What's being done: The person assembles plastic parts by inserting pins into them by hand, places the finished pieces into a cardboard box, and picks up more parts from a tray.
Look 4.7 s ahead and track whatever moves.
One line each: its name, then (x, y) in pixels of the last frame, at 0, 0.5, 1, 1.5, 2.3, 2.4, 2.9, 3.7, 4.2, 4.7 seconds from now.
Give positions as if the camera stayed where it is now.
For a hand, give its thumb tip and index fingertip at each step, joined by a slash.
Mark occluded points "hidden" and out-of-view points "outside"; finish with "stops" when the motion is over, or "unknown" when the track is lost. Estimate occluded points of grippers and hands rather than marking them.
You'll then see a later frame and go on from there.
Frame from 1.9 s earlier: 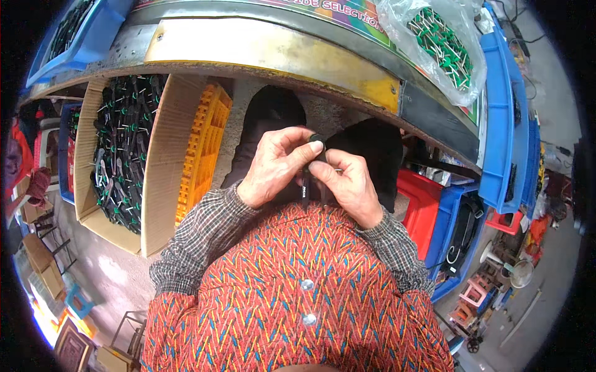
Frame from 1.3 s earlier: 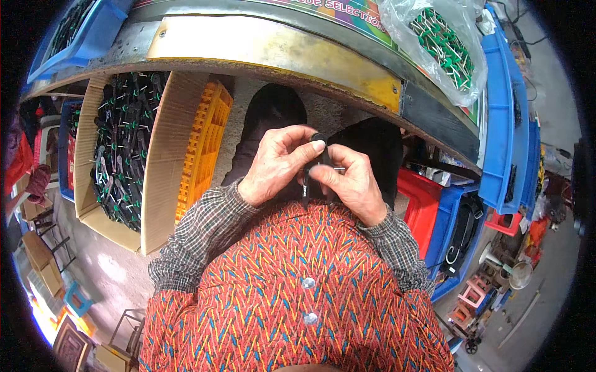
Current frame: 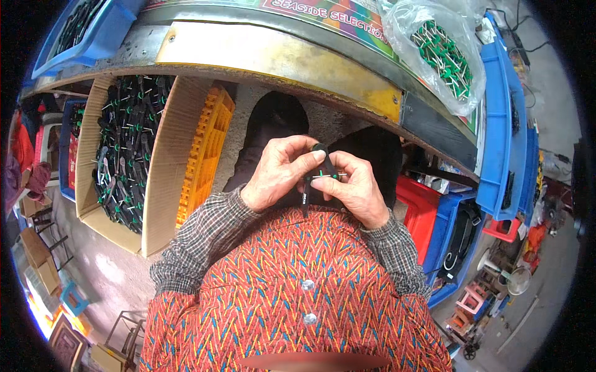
black plastic compass legs with green-wheeled metal pin: (319, 174) (320, 172) (320, 171) (322, 174) (324, 172) (325, 173) (329, 167) (338, 164) (341, 164) (344, 165)
left hand: (320, 156)/(322, 157) (322, 156)/(324, 158) (322, 158)/(323, 159) (323, 160)/(323, 161) (324, 159)/(325, 158) (324, 159)/(325, 158) (323, 156)/(326, 153) (324, 168)/(324, 158) stops
right hand: (318, 167)/(319, 177) (318, 170)/(320, 180) (318, 178)/(320, 179) (319, 175)/(322, 176) (316, 181)/(320, 177) (316, 180)/(320, 176) (324, 168)/(323, 180) (331, 172)/(328, 170) (338, 168)/(334, 164) (340, 167)/(337, 165)

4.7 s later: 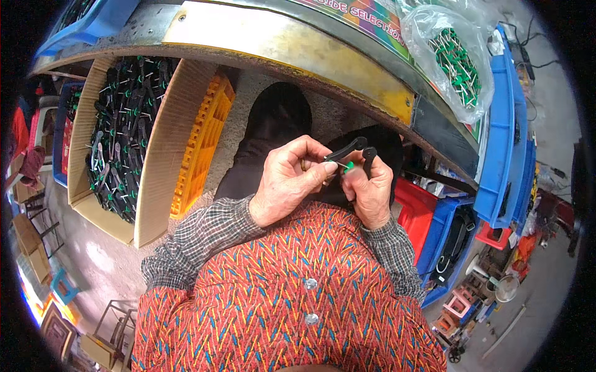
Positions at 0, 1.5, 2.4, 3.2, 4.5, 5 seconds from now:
black plastic compass legs with green-wheeled metal pin: (350, 163) (351, 169) (350, 168) (351, 168) (360, 172) (360, 174)
left hand: (334, 166)/(330, 157) (335, 175)/(332, 164) (333, 176)/(328, 167) (337, 176)/(331, 164) (354, 186)/(345, 177) (353, 186)/(344, 178)
right hand: (346, 164)/(342, 162) (348, 177)/(346, 165) (352, 178)/(343, 167) (357, 177)/(345, 167) (362, 173)/(348, 177) (366, 181)/(350, 181)

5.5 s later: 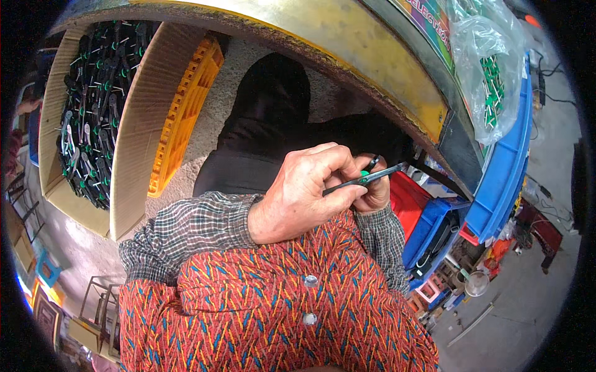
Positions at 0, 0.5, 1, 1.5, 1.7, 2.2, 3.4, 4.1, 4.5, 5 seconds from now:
black plastic compass legs with green-wheeled metal pin: (365, 176) (366, 175) (361, 171) (339, 162) (330, 160) (327, 162) (328, 170) (342, 174) (345, 176) (354, 186)
left hand: (355, 189)/(348, 178) (356, 189)/(348, 178) (350, 182)/(348, 168) (331, 167)/(328, 159) (323, 162)/(319, 159) (325, 172)/(324, 162) (325, 180)/(326, 171) (330, 184)/(331, 171) (336, 183)/(338, 172) (347, 192)/(345, 183)
right hand: (372, 181)/(350, 176) (369, 183)/(350, 174) (365, 177)/(347, 171) (337, 173)/(332, 160) (345, 166)/(336, 156) (344, 170)/(338, 162) (354, 185)/(354, 170) (357, 181)/(365, 164) (366, 187)/(367, 174) (375, 198)/(378, 183)

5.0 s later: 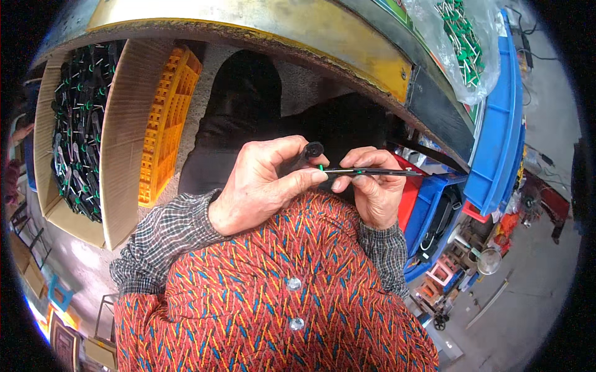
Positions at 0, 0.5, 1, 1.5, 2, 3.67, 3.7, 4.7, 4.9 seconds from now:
black plastic compass legs with green-wheeled metal pin: (331, 169) (334, 167) (334, 166) (333, 167) (334, 174) (327, 162) (327, 162) (310, 152) (310, 151)
left hand: (322, 176)/(320, 166) (327, 171)/(323, 166) (325, 171)/(320, 161) (322, 177)/(322, 161) (314, 184)/(324, 169) (316, 175)/(321, 158) (316, 174)/(321, 157) (306, 147)/(311, 147) (303, 144)/(311, 141)
right hand: (356, 179)/(359, 163) (354, 177)/(357, 162) (349, 176)/(355, 163) (349, 175)/(353, 164) (346, 175)/(343, 165) (352, 165)/(347, 146) (353, 164)/(346, 146) (335, 155)/(331, 147) (332, 153)/(327, 147)

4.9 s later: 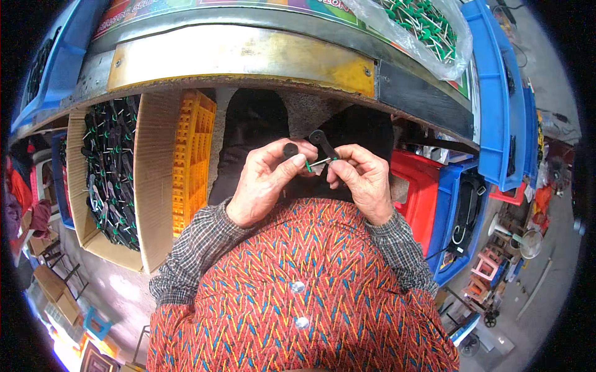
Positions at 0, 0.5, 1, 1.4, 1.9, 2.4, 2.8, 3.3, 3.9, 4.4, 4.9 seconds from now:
black plastic compass legs with green-wheeled metal pin: (312, 164) (311, 160) (310, 152) (309, 152) (308, 157) (303, 161) (298, 165) (302, 162) (303, 156) (301, 161) (299, 162)
left hand: (303, 159)/(312, 155) (300, 155)/(310, 130) (307, 149)/(308, 110) (310, 147)/(311, 108) (304, 149)/(312, 115) (298, 141)/(304, 121) (285, 132)/(294, 136) (281, 136)/(294, 124) (285, 149)/(287, 138) (287, 147)/(291, 138) (291, 149)/(296, 142)
right hand: (333, 162)/(329, 158) (321, 168)/(326, 152) (288, 206)/(333, 120) (292, 192)/(335, 117) (299, 184)/(328, 121) (300, 193)/(316, 141) (301, 190)/(307, 154) (303, 178)/(311, 161) (303, 176)/(302, 163) (312, 164)/(308, 172) (310, 166)/(306, 176)

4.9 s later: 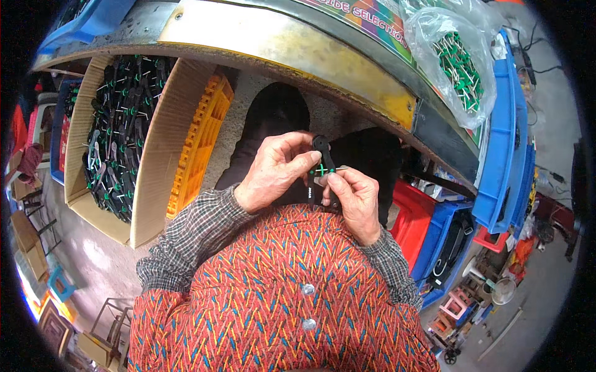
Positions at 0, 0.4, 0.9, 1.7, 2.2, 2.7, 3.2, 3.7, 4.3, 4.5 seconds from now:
black plastic compass legs with green-wheeled metal pin: (321, 169) (319, 168) (320, 172) (318, 173) (318, 174) (318, 173) (318, 174) (315, 169) (226, 141) (143, 116)
left hand: (318, 155)/(322, 150) (319, 145)/(321, 151) (322, 148)/(325, 152) (321, 149)/(325, 153) (321, 151)/(325, 152) (322, 151)/(325, 152) (320, 149)/(323, 152) (314, 141)/(319, 144) (222, 116)/(226, 112) (135, 92)/(137, 86)
right hand: (330, 176)/(323, 184) (330, 174)/(322, 178) (320, 174)/(320, 169) (317, 176)/(317, 174) (316, 179)/(316, 174) (314, 178)/(314, 171) (315, 178)/(314, 173) (317, 182)/(317, 168) (326, 178)/(322, 173) (326, 176)/(323, 171)

